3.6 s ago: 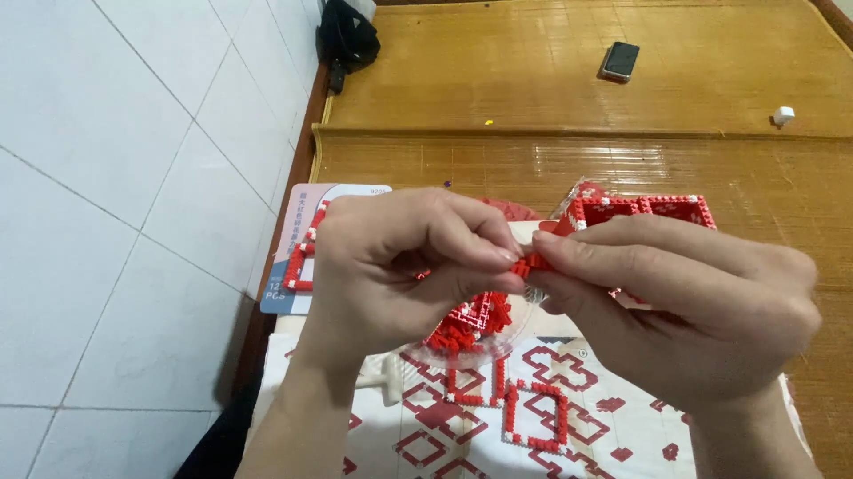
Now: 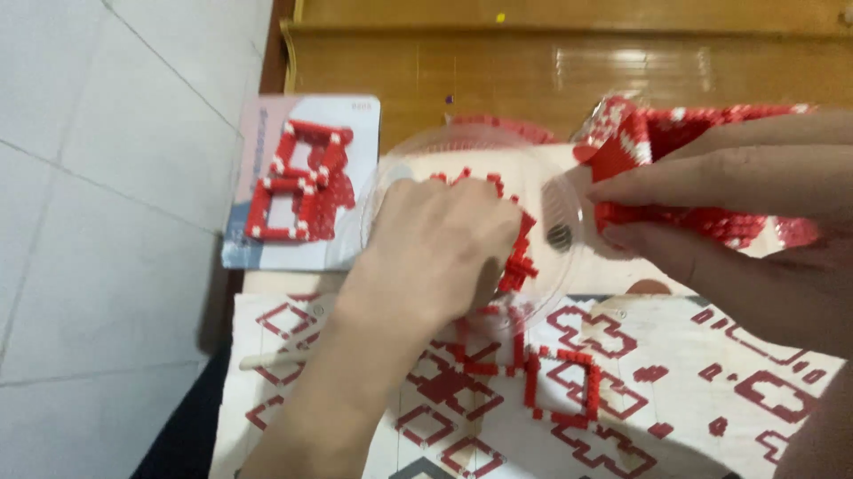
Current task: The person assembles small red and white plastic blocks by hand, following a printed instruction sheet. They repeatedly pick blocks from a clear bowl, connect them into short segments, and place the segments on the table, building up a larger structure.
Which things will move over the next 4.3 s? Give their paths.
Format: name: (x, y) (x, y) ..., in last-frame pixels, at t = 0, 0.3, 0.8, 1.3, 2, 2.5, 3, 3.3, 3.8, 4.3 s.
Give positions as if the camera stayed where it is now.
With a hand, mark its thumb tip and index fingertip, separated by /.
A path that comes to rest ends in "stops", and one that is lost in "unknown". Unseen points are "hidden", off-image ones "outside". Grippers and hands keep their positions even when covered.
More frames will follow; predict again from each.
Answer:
red block strip: (616, 213) (656, 220) (731, 83) (763, 224) (769, 182) (775, 174) (773, 153) (763, 150) (826, 176) (831, 186)
tiny white block: hidden hidden (635, 144) (702, 240) hidden hidden hidden (774, 172) hidden hidden
left hand: (474, 242)/(473, 255) (465, 219)/(469, 257) (509, 287)/(522, 291) (661, 263)/(679, 248) unknown
right hand: (625, 215)/(614, 182) (661, 223)/(664, 153) (733, 141)/(678, 101) (734, 252)/(764, 171) (761, 234)/(784, 161) (756, 233)/(779, 152) (759, 213)/(755, 144) (750, 200)/(791, 140) (817, 227)/outside (806, 242)/(845, 183)

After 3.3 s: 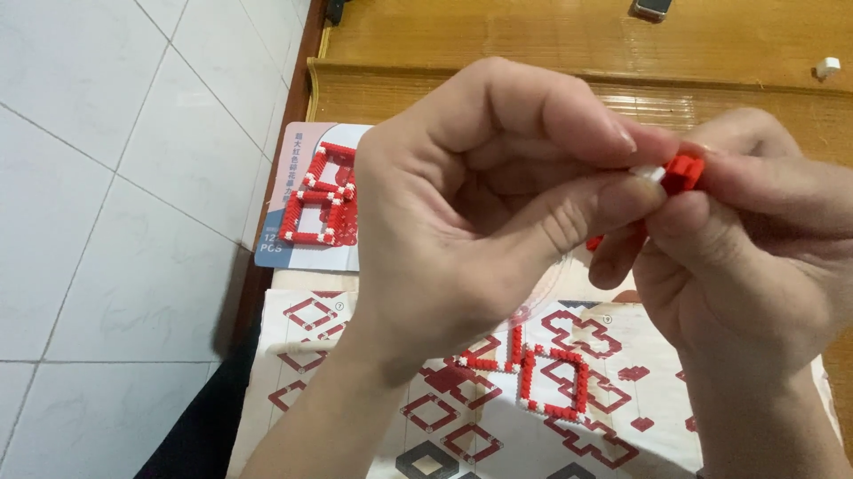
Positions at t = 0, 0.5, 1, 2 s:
red block strip: (682, 173) (714, 189) (715, 194) (710, 197)
tiny white block: (650, 174) (680, 195) (682, 200) (694, 197)
left hand: (640, 206)/(607, 158) (663, 223)/(633, 169) (653, 216)/(627, 173) (675, 222)/(644, 179)
right hand: (678, 207)/(697, 166) (713, 223)/(730, 174) (705, 231)/(721, 192) (696, 231)/(730, 202)

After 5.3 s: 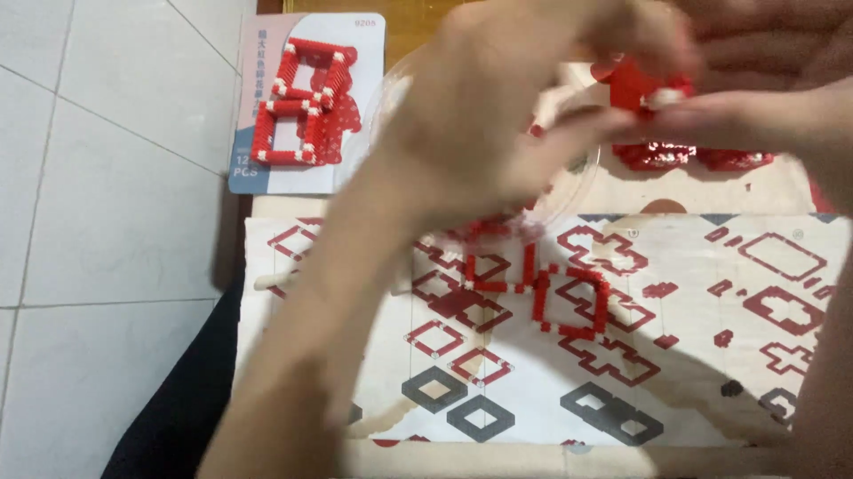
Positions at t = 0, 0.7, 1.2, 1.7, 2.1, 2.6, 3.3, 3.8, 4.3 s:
red block strip: (662, 82) (547, 243) (554, 276) (583, 305) (579, 268) (575, 293) (581, 298) (555, 254) (564, 264)
tiny white block: (665, 97) (525, 275) (536, 316) (560, 360) hidden hidden (573, 341) hidden hidden
small red block piece: hidden hidden hidden (509, 176) hidden hidden (512, 256) (490, 214) (495, 226)
left hand: (631, 116)/(642, 54) (475, 187)/(470, 213) (481, 182)/(493, 171) (494, 183)/(510, 169) (577, 276)/(560, 305) (555, 296)/(556, 318) (568, 292)/(622, 253) (577, 279)/(551, 262) (549, 256)/(529, 238)
right hand: (640, 146)/(643, 25) (524, 285)/(634, 156) (518, 334)/(650, 180) (554, 361)/(629, 255) (536, 341)/(704, 230) (533, 377)/(689, 246) (529, 365)/(620, 264) (713, 327)/(686, 189) (701, 189)/(700, 157)

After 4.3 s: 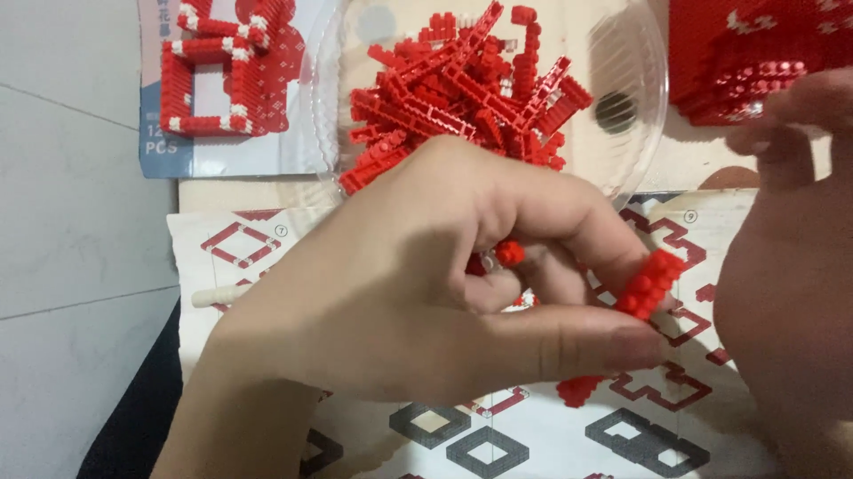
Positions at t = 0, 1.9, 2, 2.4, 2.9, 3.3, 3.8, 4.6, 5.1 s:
red block strip: (624, 323) (649, 247) (653, 247) outside outside (842, 205) (829, 209) (719, 237) (692, 266)
tiny white block: hidden hidden hidden hidden outside (777, 255) (758, 265) (647, 299) (632, 322)
small red block piece: (509, 253) (522, 232) (538, 240) hidden hidden hidden hidden (512, 96) hidden
red square block frame with white corners: (516, 275) (516, 275) (516, 275) (516, 275) (508, 263) (473, 309) (436, 298) (418, 316) (418, 316)
small white plastic hammer: (224, 295) (224, 295) (224, 295) (224, 295) (224, 295) (224, 295) (253, 311) (189, 309) (189, 309)
left hand: (598, 310)/(563, 271) (603, 259)/(587, 163) (620, 260)/(603, 159) (648, 304)/(651, 281) (455, 319)/(468, 381) (420, 338)/(437, 366) (410, 332)/(417, 340) (497, 185)/(521, 166) (488, 95)/(531, 54)
right hand: (812, 171)/(814, 121) (640, 306)/(708, 181) (628, 307)/(712, 172) (751, 267)/outside (846, 193)/(793, 190) (734, 264)/(764, 215) (734, 289)/(753, 233) (625, 333)/(778, 143) (613, 349)/(754, 181)

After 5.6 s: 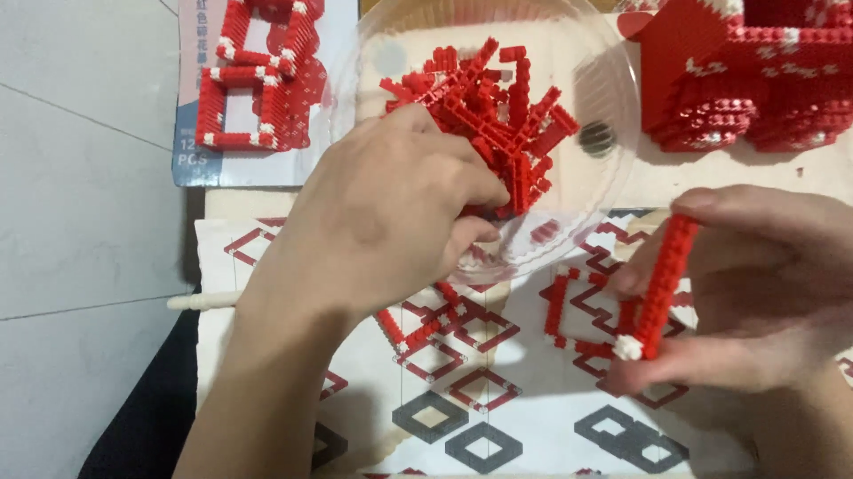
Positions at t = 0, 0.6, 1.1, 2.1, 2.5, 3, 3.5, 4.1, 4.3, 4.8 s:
red block strip: (665, 286) (667, 272) (694, 166) (644, 238) (690, 234) (593, 107) (614, 179) (635, 195) (643, 177) (752, 298)
tiny white block: (628, 347) (619, 331) (632, 225) hidden hidden hidden hidden hidden hidden hidden
tiny white block: hidden hidden hidden (642, 220) (708, 202) hidden hidden hidden (649, 126) (693, 179)
left hand: (495, 228)/(493, 209) (455, 183)/(468, 204) (434, 159)/(495, 130) (622, 227)/(675, 197) (673, 203)/(713, 180) (600, 9)/outside (699, 109)/(696, 94) (640, 142)/(672, 136) (605, 116)/(684, 65) unknown
right hand: (624, 387)/(701, 203) (601, 374)/(688, 195) (657, 203)/(717, 100) (652, 253)/(653, 208) (680, 248)/(681, 201) (590, 92)/(589, 51) (592, 142)/(573, 119) (629, 166)/(617, 135) (648, 154)/(633, 119) (776, 275)/(741, 197)

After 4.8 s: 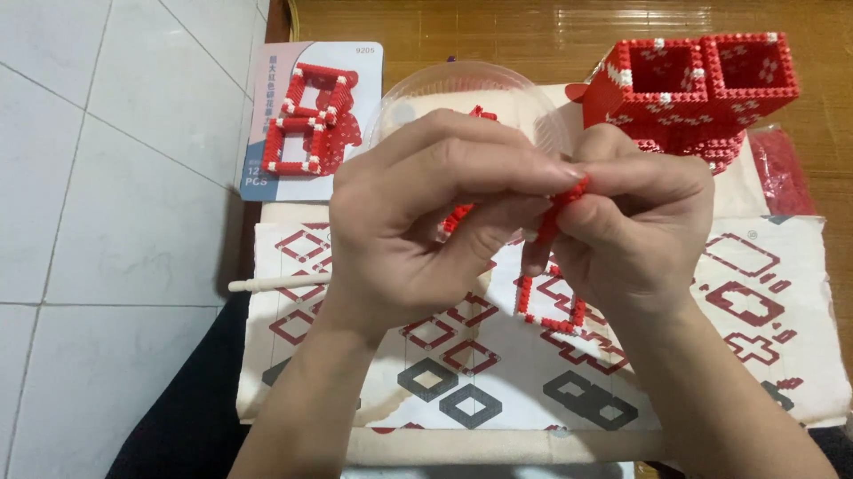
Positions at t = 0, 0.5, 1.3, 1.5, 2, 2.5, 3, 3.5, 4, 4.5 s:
red block strip: (557, 213) (551, 206) (547, 202) (547, 202) (541, 201) (535, 203) (575, 293) (605, 288) (550, 256) (509, 260)
tiny white block: (533, 165) (545, 188) (544, 179) (544, 177) (543, 173) (543, 168) (576, 255) (603, 244) (563, 216) hidden
red square block frame with white corners: (421, 302) (421, 302) (421, 302) (421, 302) (421, 302) (421, 302) (422, 286) (568, 289) (568, 289) hidden
clear bowl of red blocks: (472, 149) (472, 149) (472, 149) (472, 149) (472, 149) (472, 149) (472, 149) (472, 149) (472, 147) (497, 132)
left hand: (540, 187)/(558, 174) (522, 189)/(544, 160) (528, 178)/(541, 152) (527, 181)/(541, 156) (529, 177)/(537, 156) (534, 174)/(551, 146) (402, 330)/(395, 291) (500, 314)/(506, 303) (426, 213)/(415, 197) (387, 176)/(356, 146)
right hand: (580, 210)/(567, 177) (568, 214)/(574, 180) (555, 199)/(554, 173) (555, 206)/(553, 177) (549, 202)/(549, 174) (539, 187)/(535, 160) (581, 263)/(578, 240) (608, 244)/(607, 222) (567, 225)/(563, 203) (456, 266)/(447, 246)

